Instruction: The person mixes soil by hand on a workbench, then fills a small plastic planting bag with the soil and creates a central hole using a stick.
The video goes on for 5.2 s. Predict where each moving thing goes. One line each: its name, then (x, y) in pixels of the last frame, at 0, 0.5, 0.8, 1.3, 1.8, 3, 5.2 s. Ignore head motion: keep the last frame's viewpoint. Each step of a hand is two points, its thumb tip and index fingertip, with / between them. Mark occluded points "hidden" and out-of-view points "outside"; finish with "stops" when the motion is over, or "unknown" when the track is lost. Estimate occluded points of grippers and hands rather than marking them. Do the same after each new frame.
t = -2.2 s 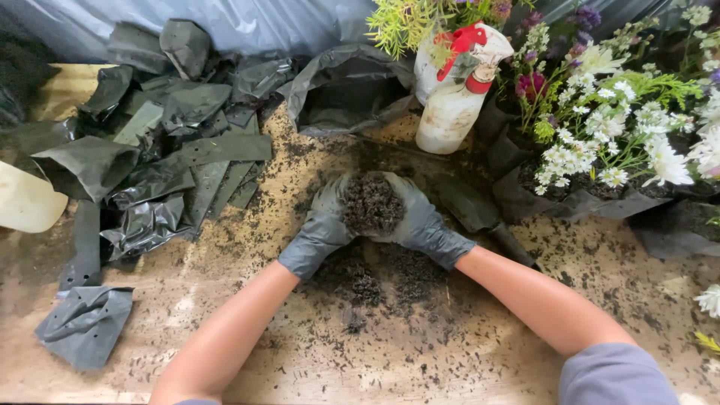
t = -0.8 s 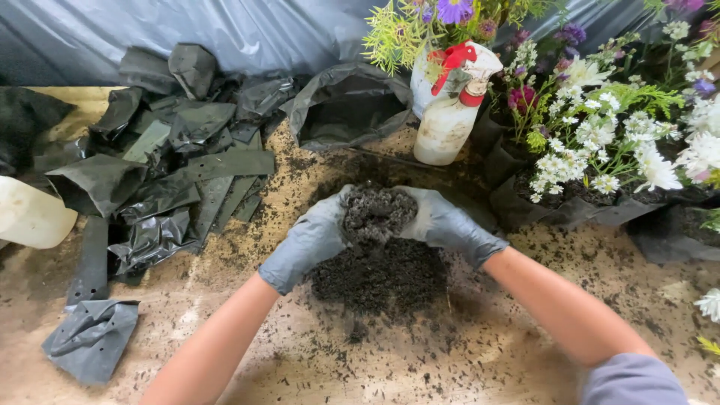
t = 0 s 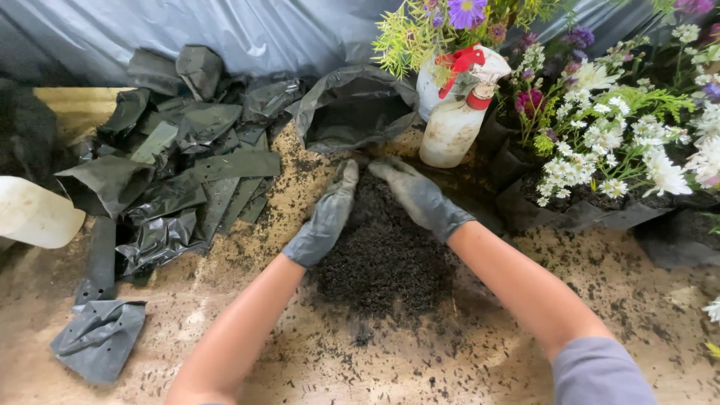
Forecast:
dark soil pile: (378, 250) (376, 247) (368, 228) (383, 236) (375, 236) (374, 242) (387, 253)
left hand: (356, 154)/(347, 169) (365, 294)/(354, 201) (368, 234)/(355, 184) (369, 236)/(366, 155) (357, 262)/(351, 235) (367, 256)/(364, 202) (387, 168)/(374, 179)
right hand: (386, 160)/(381, 151) (384, 290)/(389, 186) (376, 247)/(376, 183) (383, 241)/(385, 159) (401, 297)/(406, 237) (391, 259)/(380, 190) (402, 157)/(398, 151)

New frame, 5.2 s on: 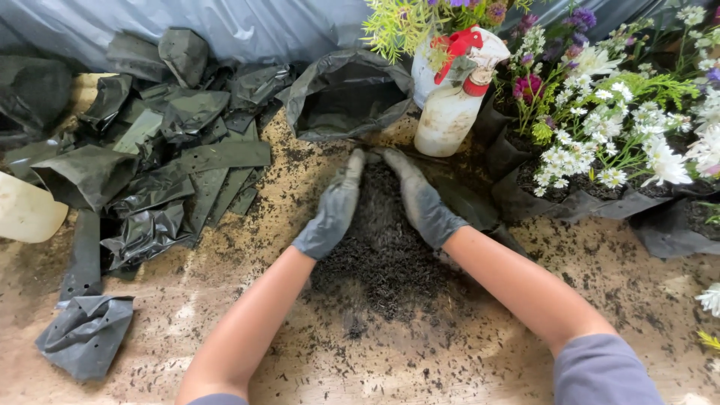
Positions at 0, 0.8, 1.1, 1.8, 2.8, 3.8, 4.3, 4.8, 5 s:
dark soil pile: (380, 242) (374, 220) (377, 212) (384, 242) (390, 247) (402, 258) (395, 236) (379, 245) (383, 257)
black hand trowel: (484, 216) (484, 216) (483, 217) (480, 219) (409, 175) (489, 218) (437, 217) (399, 262) (403, 237)
left hand: (379, 155)/(366, 167) (359, 228)/(357, 176) (361, 217)/(349, 160) (366, 224)/(340, 180) (356, 242)/(343, 203) (363, 235)/(340, 191) (334, 226)/(339, 199) (296, 230)/(298, 214) (285, 227)/(302, 200)
right hand: (394, 143)/(391, 138) (376, 238)/(374, 166) (386, 182)/(386, 160) (484, 240)/(503, 236) (418, 186)/(428, 172) (510, 253)/(513, 263) (471, 249)/(469, 226) (440, 275)/(434, 262) (454, 252)/(443, 232)

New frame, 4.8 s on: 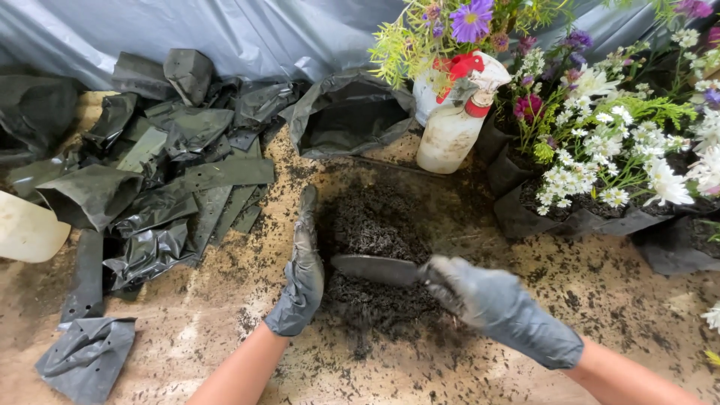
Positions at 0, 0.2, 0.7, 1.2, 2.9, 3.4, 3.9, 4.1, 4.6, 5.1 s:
dark soil pile: (377, 253) (380, 266) (384, 261) (381, 251) (391, 262) (391, 262) (393, 265) (389, 260) (382, 270) (375, 241)
black hand trowel: (396, 271) (400, 245) (454, 196) (408, 195) (491, 212) (464, 225) (452, 240) (433, 217) (447, 248) (393, 293)
left hand: (294, 238)/(295, 222) (283, 236)/(300, 209) (317, 221)/(335, 199) (293, 222)/(333, 206) (331, 231)/(340, 204) (315, 239)/(338, 210) (330, 236)/(336, 213) (311, 235)/(323, 205) (300, 231)/(329, 207) (349, 185)/(350, 175)
right hand: (437, 284)/(432, 271) (451, 260)/(441, 240) (469, 228)/(479, 220) (435, 227)/(442, 208) (508, 262)/(515, 242) (494, 251)/(494, 252) (487, 295)/(486, 268) (474, 256)/(468, 245) (483, 296)/(477, 271) (421, 284)/(425, 278)

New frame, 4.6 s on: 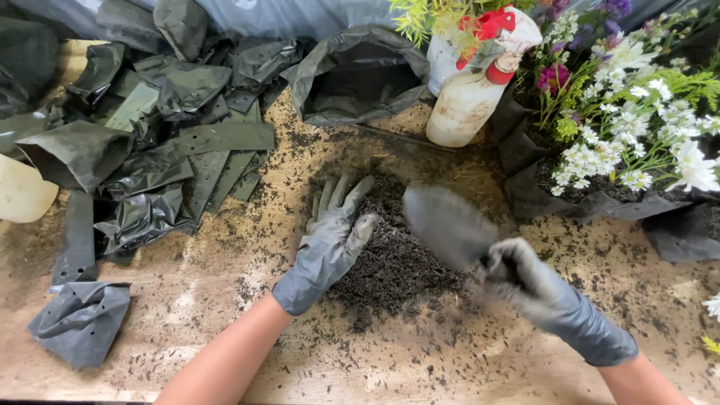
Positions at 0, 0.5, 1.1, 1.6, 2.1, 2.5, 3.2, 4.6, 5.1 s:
dark soil pile: (388, 253) (384, 225) (384, 209) (395, 222) (393, 209) (391, 219) (385, 221) (384, 219) (378, 224)
black hand trowel: (459, 234) (401, 279) (372, 261) (461, 317) (434, 225) (436, 185) (391, 212) (435, 180) (409, 186)
left hand: (304, 209)/(335, 185) (361, 163)/(361, 152) (334, 167)/(336, 156) (337, 185)/(339, 170) (342, 187)/(321, 154) (317, 189)/(299, 154) (296, 210)/(323, 178) (308, 216)/(325, 189) (300, 213)/(321, 182)
right hand: (492, 285)/(488, 259) (431, 270)/(435, 265) (411, 254)/(404, 257) (501, 308)/(486, 297) (469, 234)/(472, 217) (457, 224)/(463, 212) (421, 254)/(425, 233) (446, 230)/(454, 216) (430, 236)/(434, 221)

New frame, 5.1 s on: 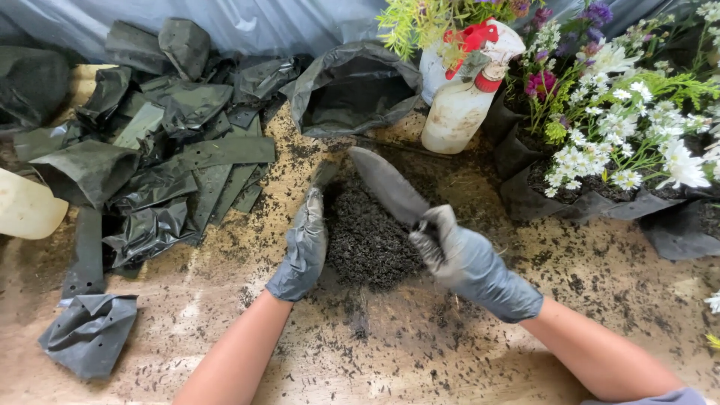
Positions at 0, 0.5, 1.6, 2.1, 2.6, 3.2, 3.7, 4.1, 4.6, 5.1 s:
dark soil pile: (371, 233) (371, 233) (378, 228) (383, 224) (387, 225) (381, 201) (385, 205) (382, 224) (382, 224) (374, 216)
black hand trowel: (397, 195) (379, 205) (407, 206) (436, 203) (489, 210) stops
left hand: (297, 225)/(316, 193) (294, 225)/(300, 217) (307, 216)/(305, 203) (318, 189)/(320, 171) (343, 286)/(337, 194) (376, 228)/(371, 157) (374, 196)/(377, 123) (374, 166)/(357, 151) (372, 189)/(359, 144) (378, 217)/(370, 161)
right hand: (419, 244)/(423, 228) (408, 255)/(409, 237) (435, 247)/(439, 226) (460, 230)/(460, 239) (437, 280)/(459, 212) (379, 234)/(391, 160) (399, 187)/(392, 132) (380, 155)/(393, 135) (384, 173)/(371, 157) (382, 261)/(378, 161)

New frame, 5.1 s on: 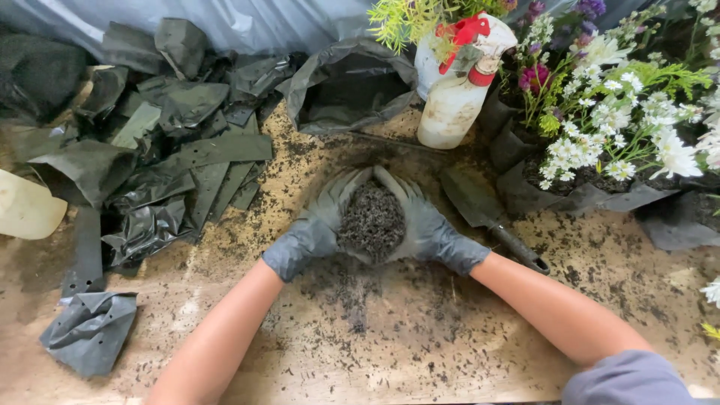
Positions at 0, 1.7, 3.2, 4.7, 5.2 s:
dark soil pile: (371, 219) (380, 221) (380, 208) (387, 226) (387, 226)
black hand trowel: (486, 216) (486, 216) (486, 216) (486, 216) (469, 187)
left hand: (375, 220)/(366, 164) (366, 191)/(365, 165) (306, 271)/(306, 222) (357, 248)/(345, 188) (364, 224)/(353, 176)
right hand: (379, 264)/(374, 164) (392, 145)/(395, 126) (400, 269)/(417, 150) (457, 234)/(447, 198) (482, 225)/(482, 203)

